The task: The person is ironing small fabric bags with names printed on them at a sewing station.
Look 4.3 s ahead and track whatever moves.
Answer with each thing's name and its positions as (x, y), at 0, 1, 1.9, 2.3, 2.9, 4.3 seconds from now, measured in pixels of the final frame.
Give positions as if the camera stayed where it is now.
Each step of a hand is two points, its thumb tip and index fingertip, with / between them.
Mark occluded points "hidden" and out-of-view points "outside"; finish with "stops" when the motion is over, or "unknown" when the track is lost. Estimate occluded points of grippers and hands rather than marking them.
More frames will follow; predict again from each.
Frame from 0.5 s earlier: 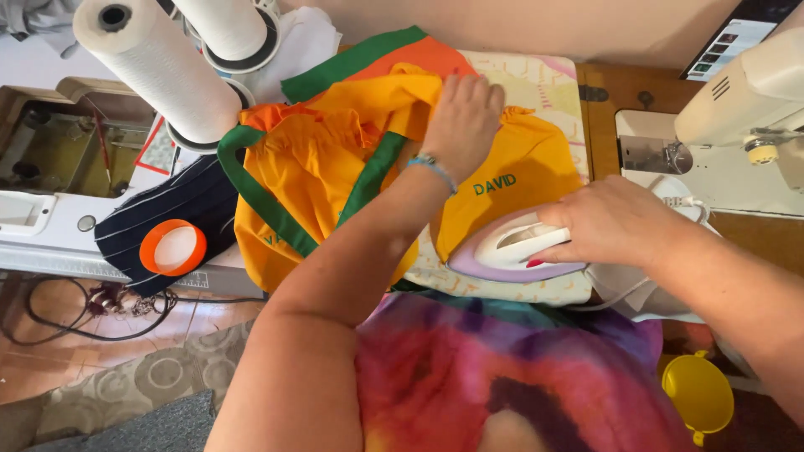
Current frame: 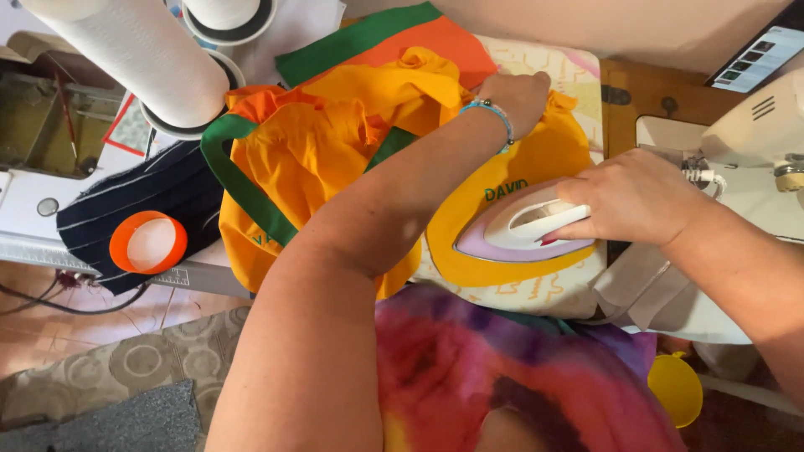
white and lilac iron: (534, 223) (529, 254) (522, 234) (570, 283) (563, 260) outside
left hand: (517, 102)/(530, 92) (443, 166)/(425, 169) (566, 443)/(543, 418) (440, 203)/(413, 193) (428, 174)/(432, 143) (521, 263)/(516, 204)
right hand: (556, 232)/(564, 198) (528, 250)/(562, 231) (508, 223)/(545, 207) (564, 271)/(609, 269) (556, 248)/(607, 249) outside

